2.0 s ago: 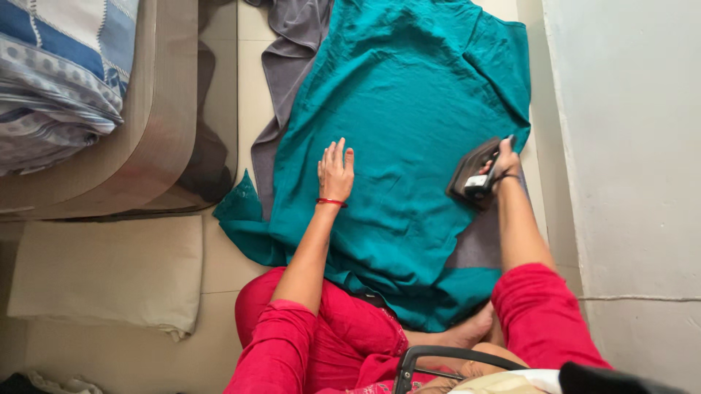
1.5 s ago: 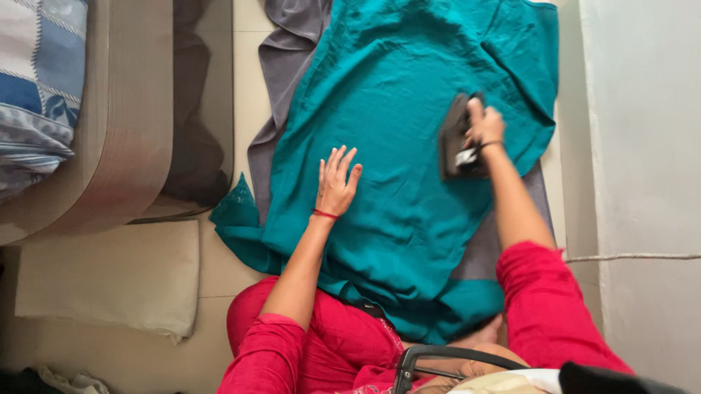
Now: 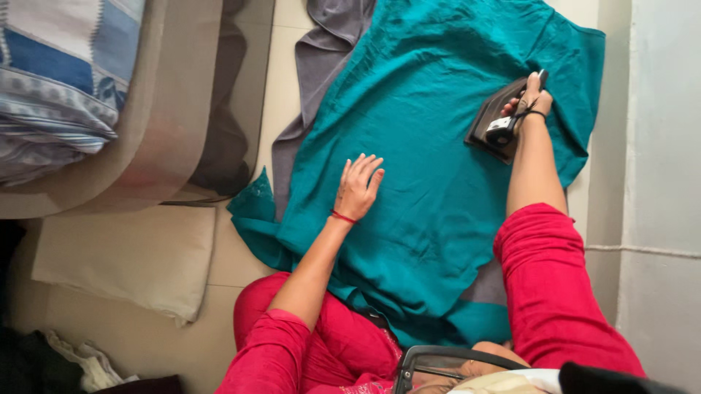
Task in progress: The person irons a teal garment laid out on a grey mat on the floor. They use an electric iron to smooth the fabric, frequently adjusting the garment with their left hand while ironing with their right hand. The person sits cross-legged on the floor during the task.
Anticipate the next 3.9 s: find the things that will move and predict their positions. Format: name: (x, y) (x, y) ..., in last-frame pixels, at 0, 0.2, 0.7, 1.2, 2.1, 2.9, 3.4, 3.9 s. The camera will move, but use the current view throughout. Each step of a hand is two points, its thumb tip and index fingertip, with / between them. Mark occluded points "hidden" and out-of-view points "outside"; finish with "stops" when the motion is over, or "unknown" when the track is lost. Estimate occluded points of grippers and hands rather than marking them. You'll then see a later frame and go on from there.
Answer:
black electric iron: (506, 116) (498, 115) (420, 190) (467, 75) (351, 139) (518, 168) (450, 235) (513, 144)
left hand: (381, 171)/(379, 159) (380, 171)/(378, 158) (358, 165)/(353, 144) (364, 162)/(360, 143) (327, 150)/(309, 131) (341, 155)/(329, 133) (351, 161)/(339, 138) (359, 165)/(347, 143)
right hand: (536, 70)/(522, 90) (522, 65)/(511, 87) (409, 172)/(417, 180) (464, 38)/(487, 36) (335, 126)/(351, 120) (536, 136)/(547, 145) (445, 230)/(457, 222) (520, 111)/(533, 113)

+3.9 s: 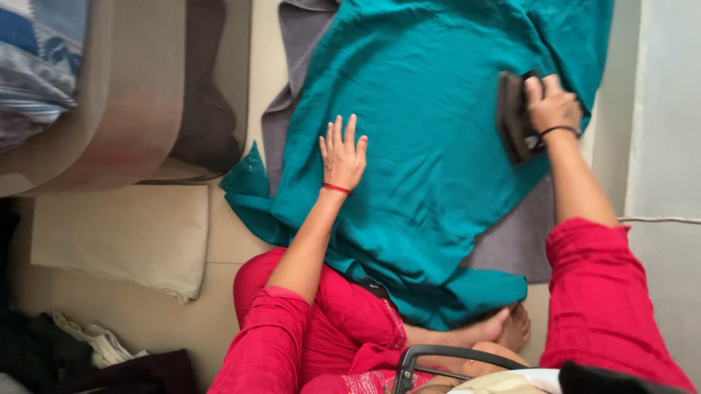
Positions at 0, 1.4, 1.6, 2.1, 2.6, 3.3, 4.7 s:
black electric iron: (522, 115) (468, 32) (436, 51) (367, 142) (459, 188) (554, 164) (441, 184)
teal garment: (438, 142) (438, 142) (438, 142) (438, 142) (438, 142) (437, 161) (499, 158)
left hand: (364, 138)/(352, 115) (365, 134)/(354, 111) (359, 128)/(352, 105) (323, 123)/(316, 104) (349, 134)/(338, 118) (451, 252)/(459, 243) (392, 191)/(385, 188)
right hand: (531, 79)/(545, 83) outside (434, 8)/(448, 13) (349, 130)/(363, 122) (455, 170)/(466, 163) (569, 149)/(579, 148) (435, 166)/(442, 162)

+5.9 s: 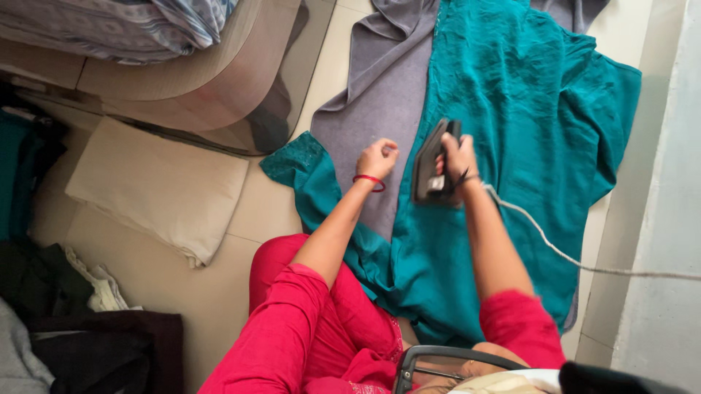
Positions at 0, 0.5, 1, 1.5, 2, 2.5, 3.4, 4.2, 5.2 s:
black electric iron: (438, 164) (447, 132) (454, 98) (428, 189) (429, 151) (449, 90) (447, 178) (461, 185) (503, 119)
left hand: (396, 151)/(394, 146) (402, 148)/(396, 140) (399, 146)/(392, 136) (388, 138)/(391, 136) (382, 136)/(389, 137) (382, 134)/(388, 135) (382, 143)/(386, 145) (391, 145)/(393, 146) (396, 150)/(398, 153)
right hand: (445, 136)/(453, 140) (455, 102)/(462, 108) (467, 60)/(467, 70) (435, 166)/(437, 172) (438, 123)/(438, 130) (459, 54)/(460, 65) (443, 161)/(458, 159) (453, 180)/(461, 176) (498, 89)/(512, 104)

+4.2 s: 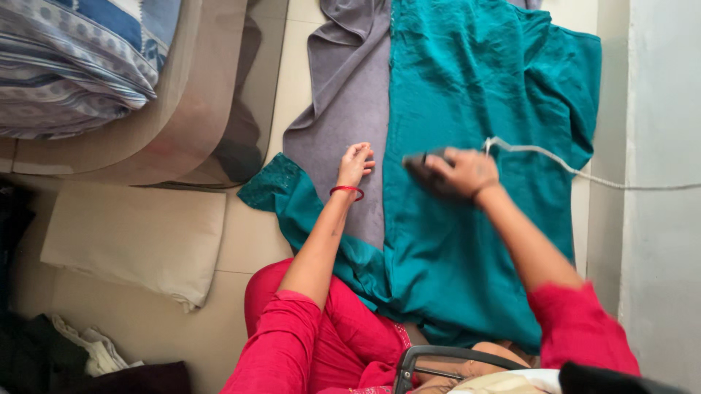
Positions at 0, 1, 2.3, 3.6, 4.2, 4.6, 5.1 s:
black electric iron: (440, 175) (472, 100) (420, 77) (484, 203) (532, 236) (555, 222) (579, 215)
teal garment: (476, 148) (476, 148) (476, 148) (473, 169) (489, 229) (468, 192) (462, 182)
left hand: (366, 146)/(369, 146) (372, 151)/(375, 152) (358, 137)/(353, 133) (381, 170)/(374, 166) (375, 225)/(357, 220) (478, 283)/(484, 253) (493, 275)/(502, 270)
right hand: (432, 172)/(440, 166) (460, 72)/(479, 83) (408, 41)/(431, 54) (514, 188)/(504, 209) (576, 224)/(550, 241) (609, 220)/(577, 228) (619, 217)/(597, 228)

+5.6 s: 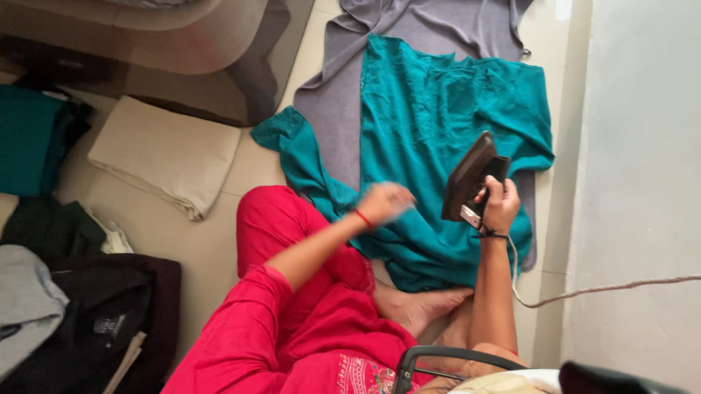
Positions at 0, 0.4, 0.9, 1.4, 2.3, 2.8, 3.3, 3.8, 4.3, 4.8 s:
black electric iron: (474, 181) (427, 191) (427, 171) (440, 142) (420, 153) (437, 106) (406, 140) (392, 92) (390, 108) (386, 110)
teal garment: (436, 159) (440, 155) (434, 147) (418, 162) (420, 142) (415, 137) (415, 137) (415, 137) (414, 136) (408, 141)
left hand: (407, 204)/(406, 202) (369, 144)/(357, 141) (358, 139)/(353, 135) (352, 135)/(349, 132) (337, 109)/(337, 94) (336, 107)/(333, 94) (332, 103)/(330, 86) (314, 73)/(301, 55) (333, 59)/(337, 51) (341, 67)/(337, 54)
right hand: (491, 177)/(488, 184) (429, 176)/(433, 185) (431, 149)/(441, 159) (443, 117)/(450, 130) (420, 133)/(427, 144) (443, 77)/(449, 89) (406, 118)/(411, 128) (390, 65)/(396, 76) (388, 85)/(395, 95) (383, 87)/(389, 98)

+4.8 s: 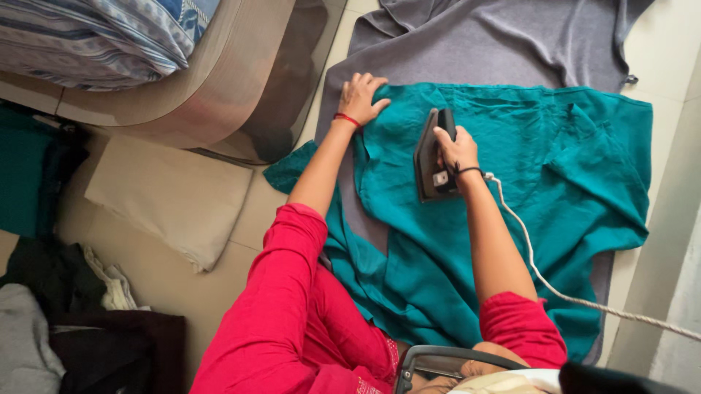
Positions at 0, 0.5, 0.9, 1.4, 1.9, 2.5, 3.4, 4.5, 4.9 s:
black electric iron: (437, 155) (428, 118) (424, 142) (421, 179) (389, 128) (386, 141) (398, 105) (441, 118) (388, 104)
teal garment: (466, 206) (467, 193) (478, 195) (475, 195) (467, 179) (457, 183) (463, 188) stops
left hand: (387, 99)/(383, 85) (365, 77)/(359, 67) (367, 147)/(359, 144) (370, 175)/(365, 177) (358, 157)/(354, 153) (360, 122)/(354, 125) (364, 122)/(359, 125) (374, 142)/(373, 123) (370, 135)/(370, 127)
right hand: (436, 129)/(442, 140) (425, 89)/(431, 102) (420, 116)/(427, 125) (417, 156)/(424, 165) (386, 99)/(393, 111) (381, 116)/(388, 125) (392, 78)/(406, 81) (437, 112)/(445, 101) (388, 99)/(397, 90)

